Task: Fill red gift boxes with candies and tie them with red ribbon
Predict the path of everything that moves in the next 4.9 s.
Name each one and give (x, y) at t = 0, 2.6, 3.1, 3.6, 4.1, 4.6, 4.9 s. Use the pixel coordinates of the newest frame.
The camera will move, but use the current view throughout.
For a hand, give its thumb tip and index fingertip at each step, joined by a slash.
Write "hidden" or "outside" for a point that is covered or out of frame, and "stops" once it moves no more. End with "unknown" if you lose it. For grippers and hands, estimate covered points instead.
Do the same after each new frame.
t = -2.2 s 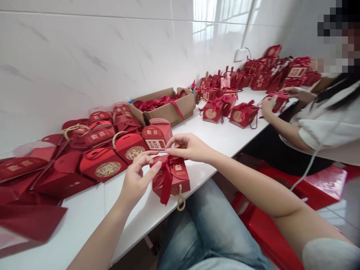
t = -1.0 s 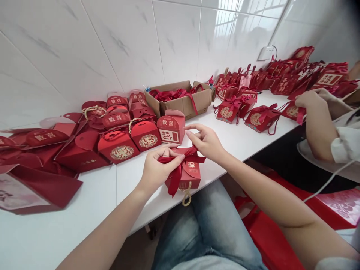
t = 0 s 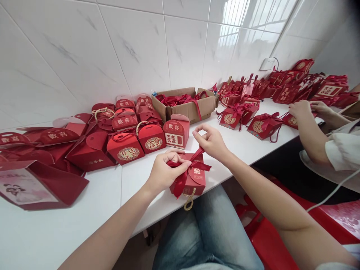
small red gift box with ribbon bow and gold rope handle: (190, 177) (234, 117) stops
red gift box with pink wedding picture: (39, 185) (39, 185) (78, 180) (107, 177) (167, 154) stops
right hand: (192, 133)/(196, 136) (231, 133)/(234, 127) stops

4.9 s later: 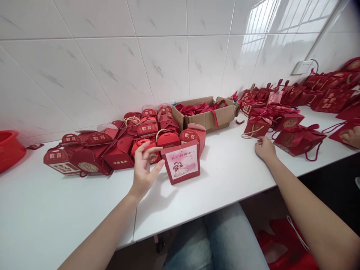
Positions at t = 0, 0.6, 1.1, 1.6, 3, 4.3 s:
cardboard box of red ribbons: (204, 115) (204, 115) (204, 115) (204, 115) (202, 115) (210, 104)
left hand: (164, 162)/(151, 145) (165, 161)/(150, 146) (166, 161)/(154, 150) (167, 162)/(158, 152) (175, 170)/(170, 158) (172, 168)/(171, 156)
right hand: (256, 143)/(255, 138) (255, 143)/(256, 138) (255, 143)/(256, 139) (255, 144)/(256, 139) (222, 124)/(221, 112) (201, 113)/(203, 118)

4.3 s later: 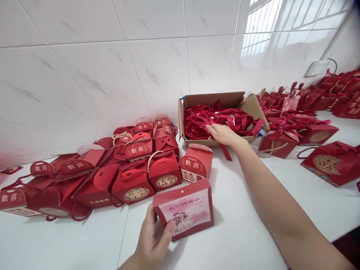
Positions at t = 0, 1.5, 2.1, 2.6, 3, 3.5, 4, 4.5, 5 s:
right hand: (206, 128)/(209, 133) (232, 124)/(237, 117) (227, 131)/(228, 120) (231, 122)/(227, 119) (224, 120)/(224, 124) (221, 128)/(221, 120) (227, 121)/(226, 125) (226, 129)/(227, 125) (228, 123)/(228, 127)

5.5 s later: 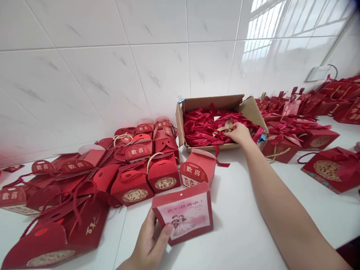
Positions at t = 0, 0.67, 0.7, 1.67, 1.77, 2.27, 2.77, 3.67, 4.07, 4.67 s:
red gift box with pink wedding picture: (183, 214) (185, 214) (184, 215) (188, 213) (190, 217) (183, 262) (181, 259) (190, 239) stops
red strap handle with flower-shaped end: hidden hidden hidden hidden (277, 254) outside outside hidden hidden hidden
left hand: (170, 222)/(170, 203) (167, 222)/(169, 202) (167, 222)/(169, 202) (170, 227)/(171, 206) (171, 230)/(172, 211) outside/(141, 253) (159, 260)/(162, 255) outside unknown

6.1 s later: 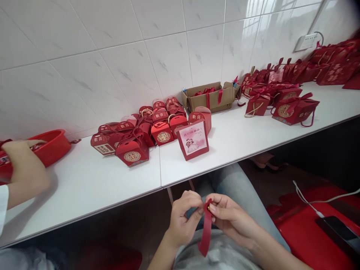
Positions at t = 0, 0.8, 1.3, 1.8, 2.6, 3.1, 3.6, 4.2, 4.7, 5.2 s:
red gift box with pink wedding picture: (193, 140) (193, 139) (193, 142) (192, 143) (192, 142) (194, 142) (194, 144) (203, 142) (201, 145) (203, 148)
red strap handle with flower-shaped end: (206, 227) (191, 137) (190, 136) (189, 138) (189, 138) (189, 140) (187, 147) (188, 154) (184, 146) (188, 153)
left hand: (204, 212)/(206, 214) (187, 131)/(187, 125) (187, 130)/(186, 126) (187, 133)/(188, 130) (188, 134)/(189, 132) (190, 143)/(185, 133) (185, 151)/(177, 146) (182, 161)/(181, 168) (168, 146)/(170, 142) (188, 139)/(197, 134)
right hand: (209, 209)/(208, 208) (196, 131)/(196, 131) (194, 132)/(193, 130) (194, 133)/(193, 132) (196, 132)/(198, 130) (195, 138)/(201, 134) (195, 143)/(201, 138) (205, 145)/(212, 140) (202, 150)/(207, 147) (204, 155)/(207, 154)

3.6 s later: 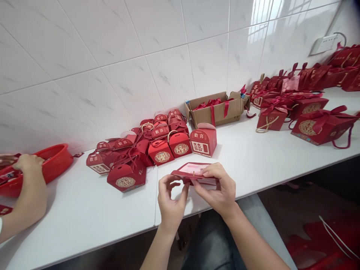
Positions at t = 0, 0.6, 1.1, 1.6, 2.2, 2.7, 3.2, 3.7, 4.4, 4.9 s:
red gift box with pink wedding picture: (197, 174) (210, 176) (207, 180) (208, 186) (208, 185) (210, 184) (212, 185) (212, 182) (210, 184) (209, 183)
red strap handle with flower-shaped end: (187, 183) (188, 198) (181, 193) (187, 205) (188, 204) (193, 207) (196, 214) (197, 214) (201, 213) (197, 207)
left hand: (186, 184)/(175, 178) (180, 205)/(179, 213) (158, 196)/(161, 192) (186, 182)/(199, 177) (196, 196)/(204, 191) (197, 197)/(208, 192) (200, 205)/(212, 202) (199, 204)/(206, 204) (203, 202)/(210, 202) (196, 200)/(196, 197)
right hand: (197, 180)/(204, 178) (211, 187)/(220, 188) (207, 193)/(214, 197) (209, 203)/(213, 210) (208, 205)/(211, 210) (210, 203)/(213, 208) (213, 203)/(218, 208) (215, 200)/(221, 209) (218, 197)/(220, 205) (215, 195)/(219, 204)

